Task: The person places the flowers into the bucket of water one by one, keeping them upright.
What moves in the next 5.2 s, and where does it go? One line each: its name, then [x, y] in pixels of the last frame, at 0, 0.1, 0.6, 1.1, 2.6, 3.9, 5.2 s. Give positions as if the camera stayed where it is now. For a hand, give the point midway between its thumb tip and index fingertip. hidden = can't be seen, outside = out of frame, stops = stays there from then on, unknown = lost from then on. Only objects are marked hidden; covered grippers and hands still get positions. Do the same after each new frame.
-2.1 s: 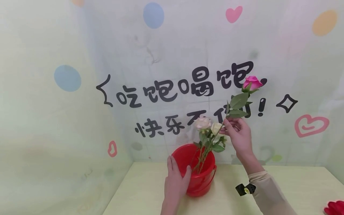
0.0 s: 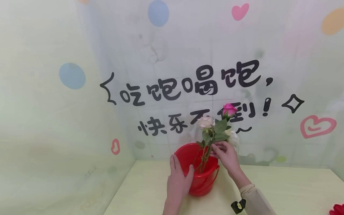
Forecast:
bright pink rose: [230, 111] [229, 111] [237, 114] [239, 117] [249, 124] stops
right hand: [208, 144] [208, 144] [210, 146] [212, 148] [217, 155] unknown

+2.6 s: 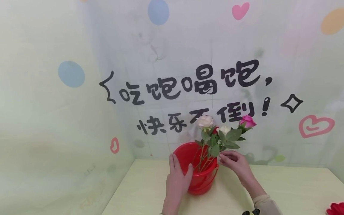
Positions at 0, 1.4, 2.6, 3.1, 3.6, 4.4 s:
large red rose: [336, 209] [336, 209] hidden hidden hidden [262, 92]

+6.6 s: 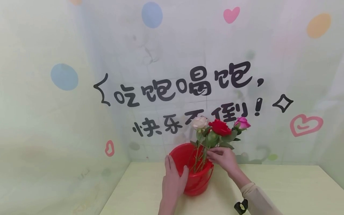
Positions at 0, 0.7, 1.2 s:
large red rose: [219, 128] [222, 135] [230, 143]
right hand: [203, 152] [204, 155] [214, 165]

